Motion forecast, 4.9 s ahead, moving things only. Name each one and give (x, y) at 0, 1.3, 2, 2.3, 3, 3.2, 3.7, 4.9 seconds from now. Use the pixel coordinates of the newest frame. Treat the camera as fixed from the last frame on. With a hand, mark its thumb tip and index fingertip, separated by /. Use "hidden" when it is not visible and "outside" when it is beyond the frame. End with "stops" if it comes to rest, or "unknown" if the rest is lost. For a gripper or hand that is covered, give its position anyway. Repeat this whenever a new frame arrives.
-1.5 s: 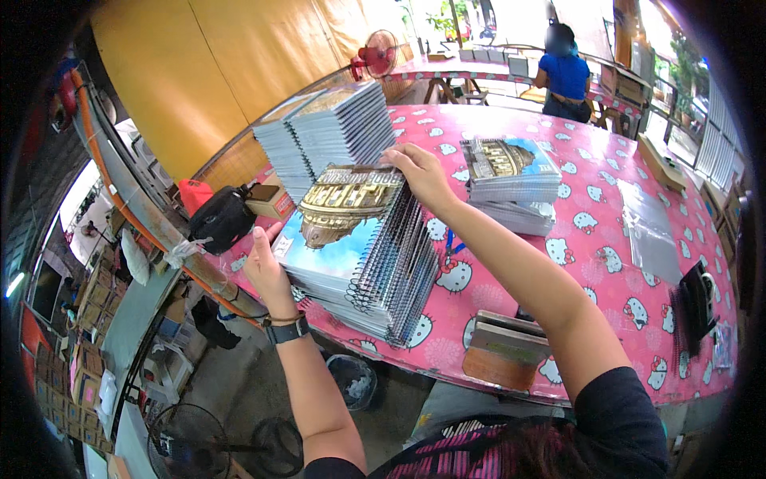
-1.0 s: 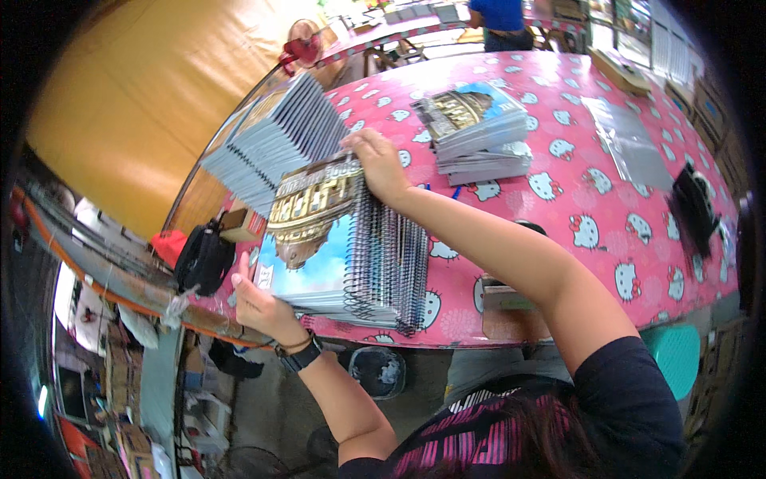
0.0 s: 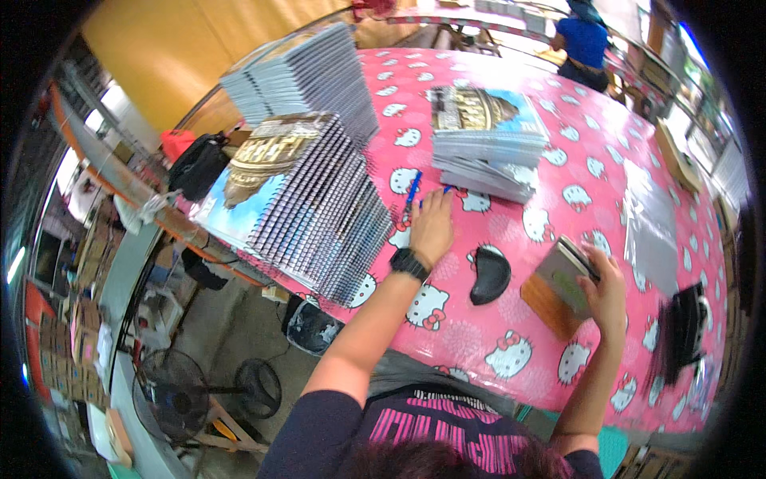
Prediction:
wooden binding stand: (560, 287) (564, 287) (468, 330) (466, 316) stops
blue-handled cutters: (419, 193) (437, 265) (450, 265) (425, 269) stops
black rubber pad: (490, 274) (490, 274) (470, 246) (461, 251) stops
batch of unbound notebooks: (486, 123) (486, 123) (486, 123) (486, 123) (488, 127) (501, 146) (514, 194) (503, 200)
left hand: (450, 214)/(448, 196) (434, 255)/(433, 236) (456, 248)/(473, 232) (429, 228)/(430, 206) (430, 129)/(441, 140) (429, 149)/(440, 160) (482, 219)/(478, 185) (478, 214)/(467, 186)
right hand: (582, 284)/(587, 247) (571, 275)/(585, 241) (456, 327)/(442, 298) (518, 202)/(520, 188) (541, 140)/(534, 145) (575, 156)/(558, 166) (565, 239)/(570, 201) (526, 239)/(536, 208)

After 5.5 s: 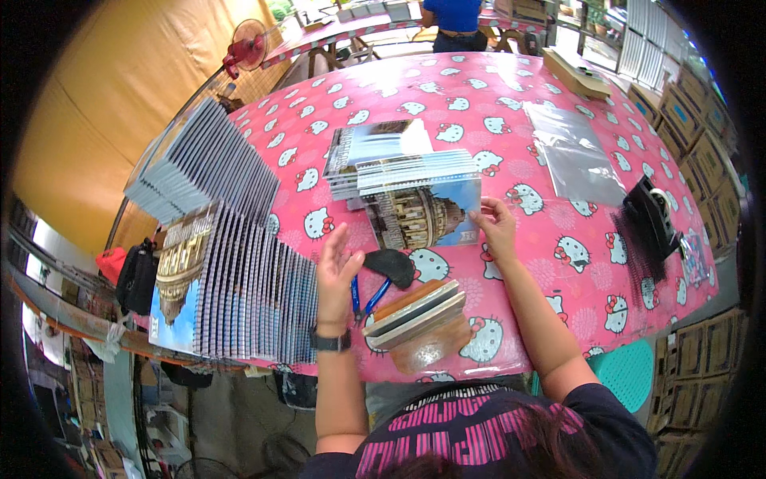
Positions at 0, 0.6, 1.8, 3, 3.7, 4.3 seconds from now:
wooden binding stand: (419, 325) (419, 325) (421, 325) (430, 356) stops
single notebook with dome cover: hidden hidden hidden (437, 313) (432, 320) (416, 337)
left hand: (367, 256)/(341, 224) (356, 322)/(344, 299) (408, 344)/(383, 316) (376, 332)/(364, 308) (385, 353)/(364, 309) (353, 318)/(359, 322)
right hand: (471, 213)/(477, 202) (476, 216)/(481, 210) (475, 224)/(486, 226) (502, 315)/(505, 302) (470, 357)/(480, 299) (617, 247)/(630, 235)

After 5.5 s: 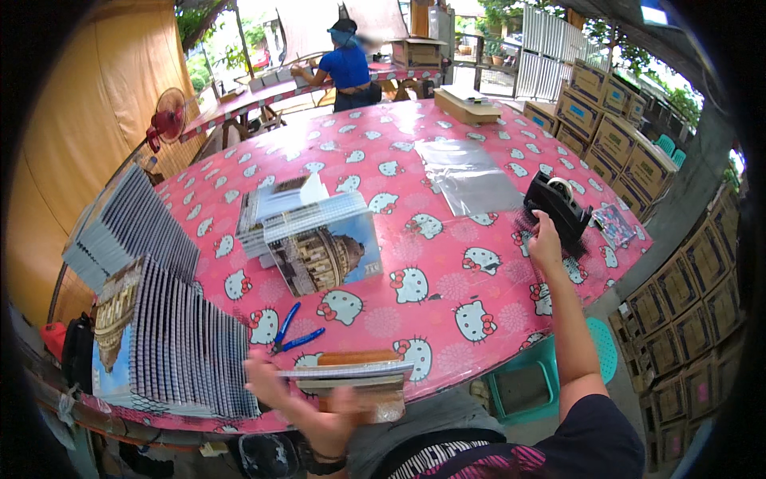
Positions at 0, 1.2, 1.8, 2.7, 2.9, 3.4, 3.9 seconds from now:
black rubber pad: (268, 383) (268, 383) (268, 383) (268, 383) (268, 383) (269, 363) (262, 333)
single notebook with dome cover: (345, 372) (336, 368) (335, 379) (334, 368) (328, 367) (292, 352) (337, 369)
black spiral coil: (533, 228) (440, 355) (420, 373) (437, 363) (448, 352) stops
left hand: (333, 377)/(261, 355) (391, 373)/(388, 365) (390, 390)/(389, 386) (412, 373)/(405, 357) (422, 364)/(411, 352) (426, 353)/(416, 334) (430, 355)/(419, 344)
right hand: (536, 237)/(535, 212) (429, 372)/(418, 361) (427, 378)/(413, 370) (429, 359)/(404, 329) (386, 357)/(347, 324) (287, 397)/(282, 387) (304, 330)/(245, 303)

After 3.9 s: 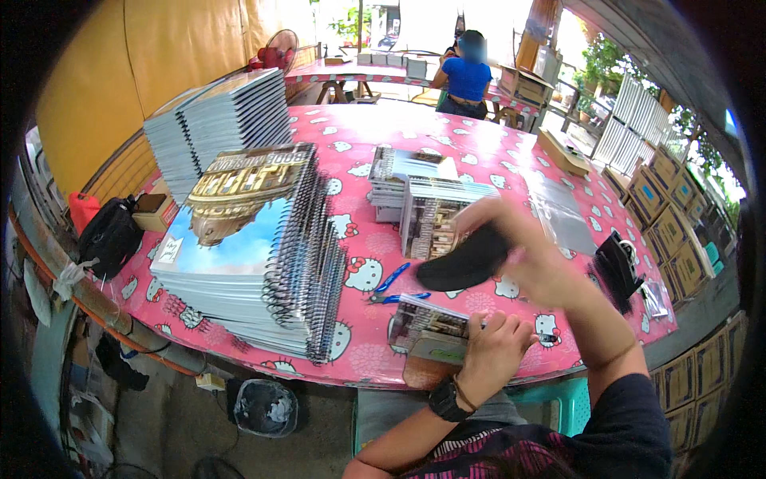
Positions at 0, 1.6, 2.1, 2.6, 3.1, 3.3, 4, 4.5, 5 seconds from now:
black rubber pad: (464, 261) (548, 331) (536, 319) (495, 311) (486, 300) (503, 295) (535, 306) (500, 316) (471, 300)
single notebook with dome cover: (455, 331) (466, 324) (468, 325) (466, 330) (472, 327) stops
black spiral coil: (548, 339) (579, 344) (561, 335) (529, 337) (519, 327) (522, 333) (506, 327) (509, 335) (492, 330)
left hand: (533, 341)/(527, 329) (489, 345)/(482, 329) (496, 344)/(477, 301) (445, 328)/(387, 295) (442, 324)/(398, 293) (439, 318)/(402, 289) (449, 318)/(402, 280) (452, 329)/(418, 306) (426, 321)/(404, 297)
right hand: (493, 273)/(459, 228) (561, 321)/(523, 321) (538, 319)/(507, 318) (512, 303)/(487, 306) (510, 302)/(486, 296) (523, 319)/(495, 285) (558, 341)/(517, 297) (512, 305)/(483, 308) (492, 301)/(474, 299)

